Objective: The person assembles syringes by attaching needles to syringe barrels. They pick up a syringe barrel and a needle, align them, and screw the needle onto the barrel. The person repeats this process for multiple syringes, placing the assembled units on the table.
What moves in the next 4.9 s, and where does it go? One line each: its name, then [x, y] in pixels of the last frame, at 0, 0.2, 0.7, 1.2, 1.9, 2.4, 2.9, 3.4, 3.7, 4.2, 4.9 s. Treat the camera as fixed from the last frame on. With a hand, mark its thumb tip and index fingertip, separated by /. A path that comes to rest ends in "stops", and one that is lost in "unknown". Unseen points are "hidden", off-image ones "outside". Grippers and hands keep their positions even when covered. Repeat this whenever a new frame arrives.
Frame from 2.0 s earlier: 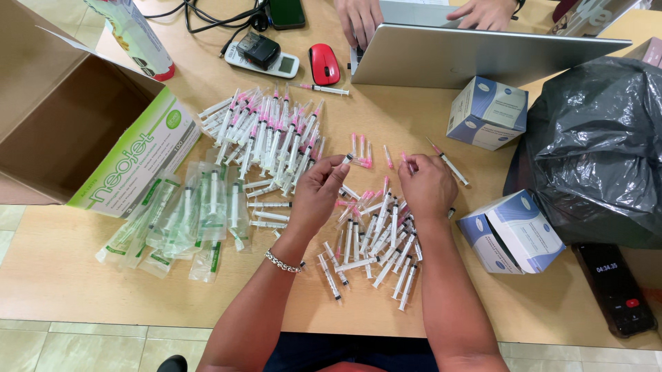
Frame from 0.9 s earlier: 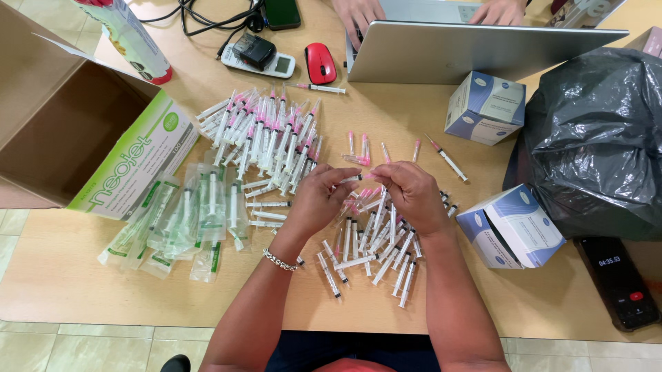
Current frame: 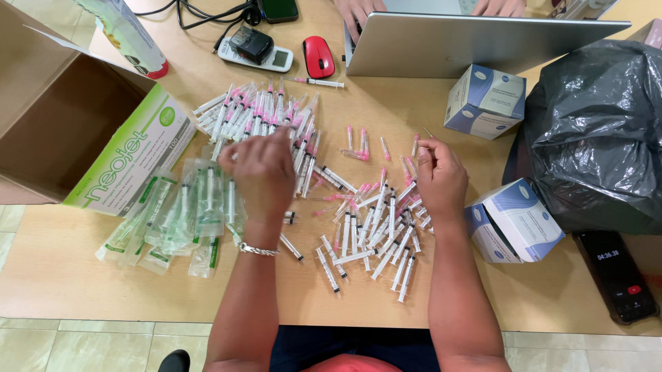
clear syringe barrel: [339, 179] [339, 179] [339, 179] [339, 179] [344, 169] [348, 162] [325, 157] [332, 159] [341, 166] [343, 169] [255, 143]
pink capped needle: hidden hidden hidden hidden hidden [405, 177] [375, 172] [374, 169] [378, 168] [380, 175] hidden
left hand: [284, 139]/[288, 129] [258, 137]/[257, 125] [284, 138]/[287, 128] [320, 160]/[325, 161] [353, 184]/[350, 181] [350, 169]/[351, 150] [318, 150]/[311, 145] [330, 153]/[320, 145] [345, 163]/[338, 160] [349, 167]/[343, 164] [260, 137]/[259, 129]
right hand: [424, 150]/[421, 143] [393, 159]/[392, 156] [358, 191]/[359, 187] [361, 194]/[366, 193] [368, 192]/[367, 188] [387, 172]/[391, 170] [366, 177]/[377, 176] [372, 171]/[377, 171] [377, 169]/[376, 166] [381, 168]/[373, 179] [360, 189]/[358, 184]

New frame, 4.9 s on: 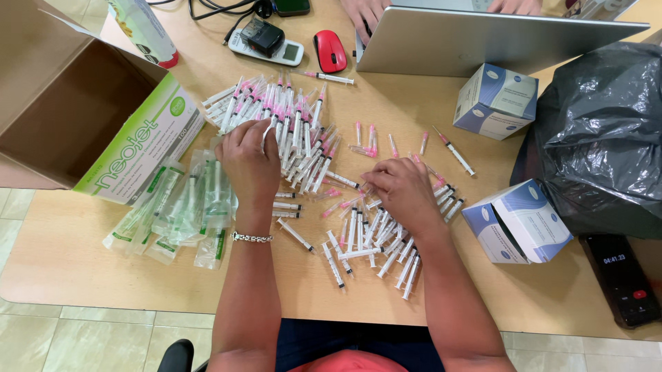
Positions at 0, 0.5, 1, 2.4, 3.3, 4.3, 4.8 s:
clear syringe barrel: [342, 180] [347, 173] [354, 158] [368, 168] hidden hidden hidden
pink capped needle: hidden [388, 167] [407, 150] [401, 160] hidden hidden hidden
left hand: [271, 130]/[269, 122] [348, 175]/[347, 173] [352, 172]/[358, 165] [370, 174]/[377, 163] [260, 129]/[267, 107] [369, 183]/[369, 177] [395, 197]/[382, 193]
right hand: [368, 186]/[366, 180] [382, 165]/[385, 160] [401, 155]/[410, 143] [394, 162]/[406, 153] [424, 148]/[425, 142] [403, 154]/[409, 146] [413, 148]/[414, 145]

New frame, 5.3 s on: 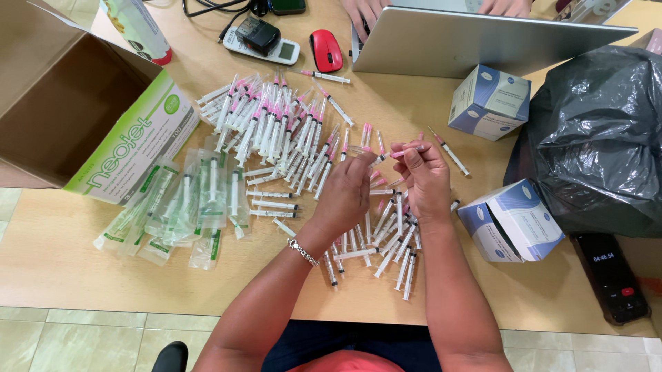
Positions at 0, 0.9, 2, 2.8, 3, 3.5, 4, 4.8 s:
clear syringe barrel: [371, 161] [385, 179] hidden hidden hidden hidden hidden hidden
pink capped needle: [404, 152] [406, 167] hidden hidden hidden hidden hidden hidden
clear syringe barrel: hidden hidden [371, 192] [372, 191] [376, 190] [366, 176] [379, 171] [387, 183]
pink capped needle: hidden hidden hidden hidden hidden [426, 152] [409, 160] [416, 162]
left hand: [368, 173]/[375, 157] [381, 180]/[391, 177] [259, 129]/[255, 115] [373, 195]/[367, 186] [370, 194]/[367, 192] [358, 184]/[358, 175] [370, 180]/[372, 168] [384, 184]/[393, 180]
right hand: [409, 148]/[408, 148] [409, 159]/[413, 153] [395, 158]/[398, 153] [356, 151]/[357, 148] [362, 151]/[369, 154] [421, 153]/[429, 149] [412, 156]/[419, 152] [407, 165]/[412, 160]

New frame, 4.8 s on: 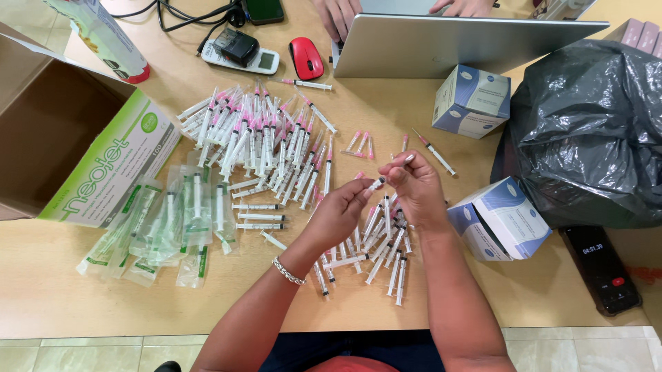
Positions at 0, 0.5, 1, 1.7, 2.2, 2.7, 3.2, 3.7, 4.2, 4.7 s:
pink capped needle: hidden [352, 155] [352, 155] [398, 160] [391, 164] [387, 167] [388, 168] hidden hidden hidden
left hand: [369, 189]/[378, 184] [273, 148]/[274, 142] [264, 145]/[262, 131] [363, 225]/[343, 216] [355, 187]/[353, 175] [354, 186]/[365, 172] [359, 189]/[366, 176] [270, 144]/[275, 128] [240, 140]/[234, 131] [341, 206]/[324, 198]
right hand: [391, 169]/[395, 163] [411, 150]/[419, 143] [370, 161]/[365, 156] [385, 162]/[389, 158] [398, 160]/[405, 156] [391, 163]/[402, 154] [379, 168]/[387, 166] [397, 165]/[398, 160] [373, 184]/[372, 182] [376, 183]/[376, 180]

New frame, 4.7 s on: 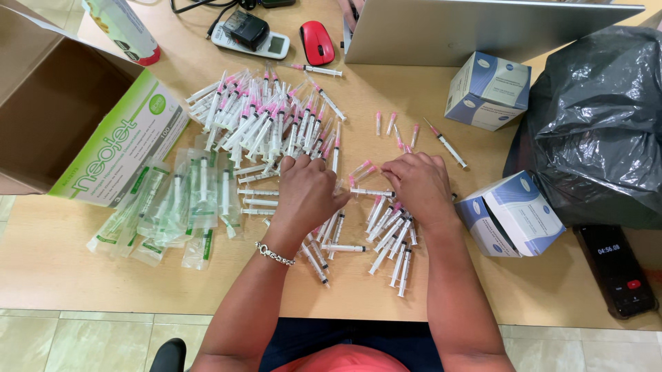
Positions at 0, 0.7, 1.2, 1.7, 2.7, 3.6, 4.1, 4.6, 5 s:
clear syringe barrel: [370, 192] [373, 165] [370, 165] [370, 165] [368, 173] hidden hidden hidden hidden
pink capped needle: hidden [412, 150] [402, 155] [404, 154] [394, 156] hidden hidden hidden hidden
clear syringe barrel: hidden hidden hidden hidden hidden hidden hidden [370, 183] [338, 148]
left hand: [347, 196]/[329, 187] [360, 177]/[366, 164] [361, 170]/[371, 160] [366, 164]/[378, 151] [373, 169]/[379, 175] [275, 132]/[279, 126] [378, 202]/[367, 193] [371, 193]/[360, 189] [335, 154]/[336, 145]
right hand: [384, 173]/[384, 171] [425, 144]/[426, 144] [415, 148]/[421, 148] [415, 149]/[421, 149] [390, 156]/[398, 152] [431, 149]/[433, 139] [420, 184]/[413, 174] [419, 183]/[416, 176] [398, 134]/[402, 120]

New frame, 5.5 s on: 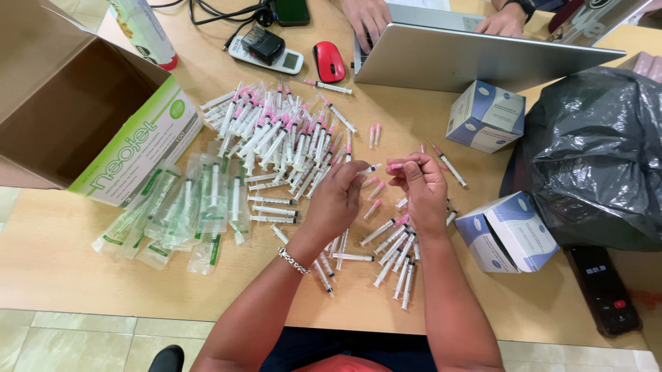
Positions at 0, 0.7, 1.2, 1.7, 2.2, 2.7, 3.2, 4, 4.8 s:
clear syringe barrel: [363, 172] [366, 180] [374, 187] [374, 182] hidden hidden hidden hidden hidden
pink capped needle: [378, 133] [378, 133] [378, 133] [378, 133] [378, 133] [378, 133] [402, 149] [421, 175] [409, 188]
left hand: [363, 177]/[367, 166] [365, 183]/[370, 176] [377, 192]/[382, 194] [374, 186]/[379, 175] [273, 138]/[275, 121] [356, 159]/[359, 147] [339, 162]/[338, 150] [353, 183]/[341, 184] [358, 193]/[355, 199]
right hand: [410, 161]/[407, 160] [398, 167]/[397, 170] [399, 170]/[401, 165] [394, 168]/[397, 165] [427, 158]/[425, 156] [434, 156]/[432, 154] [411, 148]/[401, 140] [411, 174]/[413, 170] [398, 174]/[395, 163]

